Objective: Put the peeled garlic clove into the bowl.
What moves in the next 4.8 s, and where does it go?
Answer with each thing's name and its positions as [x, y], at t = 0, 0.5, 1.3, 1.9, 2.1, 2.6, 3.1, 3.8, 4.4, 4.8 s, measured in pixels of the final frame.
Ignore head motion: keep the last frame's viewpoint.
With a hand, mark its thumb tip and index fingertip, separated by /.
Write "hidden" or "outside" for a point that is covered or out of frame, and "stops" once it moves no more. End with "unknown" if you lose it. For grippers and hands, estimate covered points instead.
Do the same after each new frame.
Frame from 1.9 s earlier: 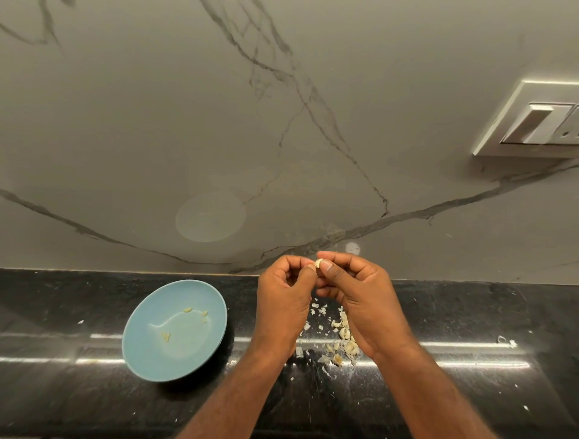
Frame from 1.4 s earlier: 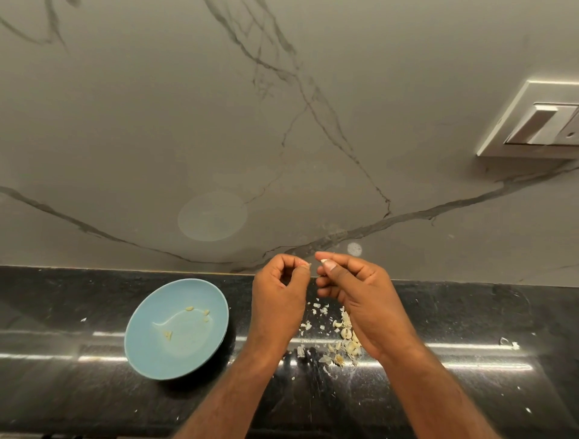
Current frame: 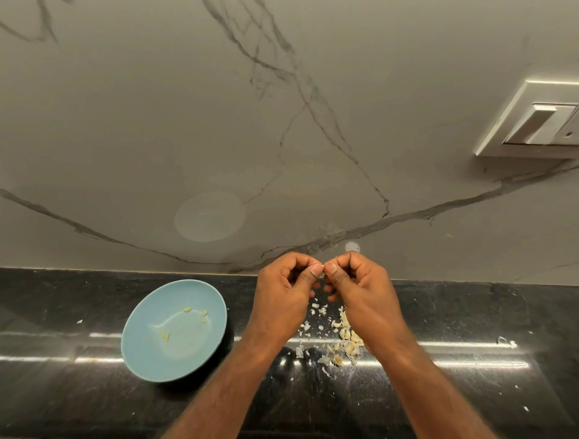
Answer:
left hand: [317, 266]/[322, 268] [321, 264]/[328, 263] [323, 259]/[316, 280] [313, 257]/[322, 274] [317, 265]/[321, 265] [313, 267]/[317, 266] [313, 266]/[314, 268] [306, 264]/[311, 272] [315, 259]/[323, 256] [324, 264]/[327, 262]
right hand: [326, 265]/[321, 273] [327, 263]/[318, 278] [324, 255]/[317, 275] [320, 267]/[316, 266] [327, 267]/[321, 270] [324, 269]/[320, 267] [317, 275]/[313, 261] [328, 266]/[323, 255] [331, 264]/[328, 257] [328, 267]/[322, 259]

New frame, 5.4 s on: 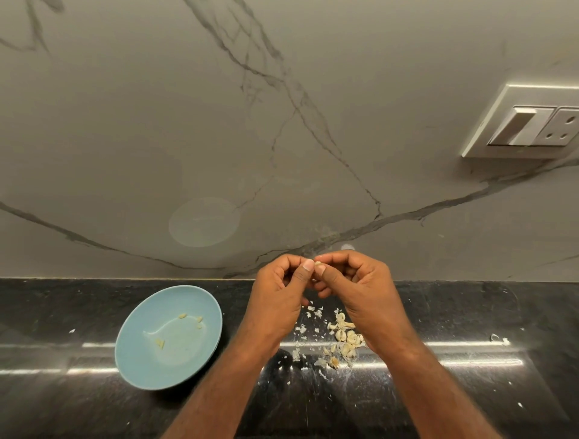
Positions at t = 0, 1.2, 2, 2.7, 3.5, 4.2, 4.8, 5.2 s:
small garlic clove: [317, 263] [311, 275] [315, 270] [317, 267] [311, 272] [318, 265] stops
left hand: [310, 263]/[318, 267] [315, 276]/[312, 277] [308, 270]/[312, 270] [311, 270]/[316, 271] [311, 274]/[310, 276] [289, 262]/[298, 278] [318, 269]/[318, 266] [313, 270]/[315, 267]
right hand: [319, 268]/[315, 263] [316, 280]/[312, 272] [320, 273]/[315, 263] [322, 271]/[319, 260] [313, 276]/[311, 273] [323, 264]/[320, 262] [319, 268]/[316, 265] [327, 258]/[324, 267]

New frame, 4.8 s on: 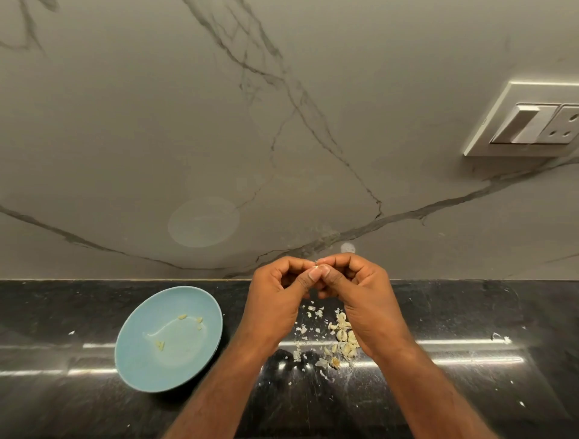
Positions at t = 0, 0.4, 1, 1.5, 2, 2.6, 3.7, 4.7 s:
small garlic clove: [318, 266] [319, 270] [313, 271] hidden hidden [306, 263] [310, 271] [314, 269]
left hand: [319, 269]/[319, 267] [314, 271]/[316, 267] [308, 273]/[311, 268] [310, 288]/[301, 300] [301, 269]/[308, 294] [303, 266]/[310, 268] [307, 268]/[313, 272] [300, 265]/[305, 270]
right hand: [320, 269]/[316, 266] [328, 259]/[325, 268] [316, 273]/[309, 277] [312, 287]/[314, 304] [312, 276]/[308, 286] [308, 271]/[307, 264] [310, 276]/[311, 269] [318, 272]/[309, 262]

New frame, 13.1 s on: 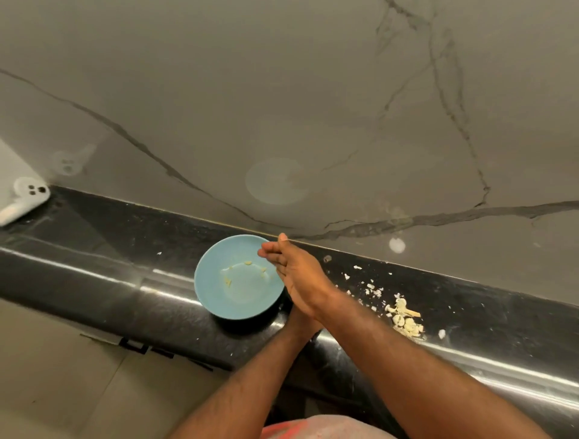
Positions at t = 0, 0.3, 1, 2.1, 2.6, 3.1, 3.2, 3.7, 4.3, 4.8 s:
garlic bulb remnant with stem: [403, 311] [403, 311] [404, 314] [402, 299] [399, 291] [389, 293] [388, 293] [398, 289] [407, 288] [402, 287]
right hand: [278, 237]/[259, 247] [350, 257]/[337, 260] [410, 312]/[405, 305] [411, 295]/[407, 291] [407, 291]/[402, 288] [403, 294]/[396, 289] [391, 293]/[385, 294] [399, 291]/[400, 290] [411, 286]/[412, 290] [406, 284]/[404, 290]

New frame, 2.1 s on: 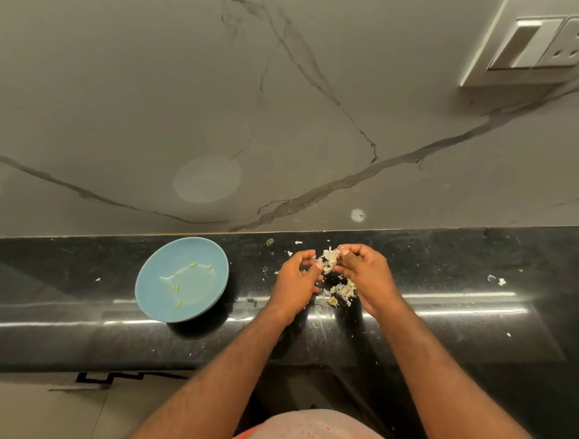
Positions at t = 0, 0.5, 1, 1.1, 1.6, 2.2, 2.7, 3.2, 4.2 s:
garlic bulb remnant with stem: [329, 258] [326, 252] [321, 256] [320, 256] [328, 250] [338, 248] [331, 247] [343, 243] [344, 248]
unpeeled garlic clove: hidden hidden hidden hidden hidden hidden hidden [314, 251] [325, 263]
left hand: [320, 263]/[315, 250] [333, 252]/[330, 260] [329, 260]/[323, 261] [328, 260]/[320, 263] [329, 254]/[329, 253] [319, 258]/[319, 255] [327, 257]/[332, 253] [312, 247]/[323, 253] [323, 265]/[327, 254]
right hand: [341, 252]/[337, 250] [336, 250]/[332, 249] [335, 254]/[329, 251] [324, 256]/[321, 258] [332, 252]/[332, 251] [342, 245]/[343, 248] [335, 244]/[334, 250] [345, 248]/[346, 246] [327, 269]/[325, 262]

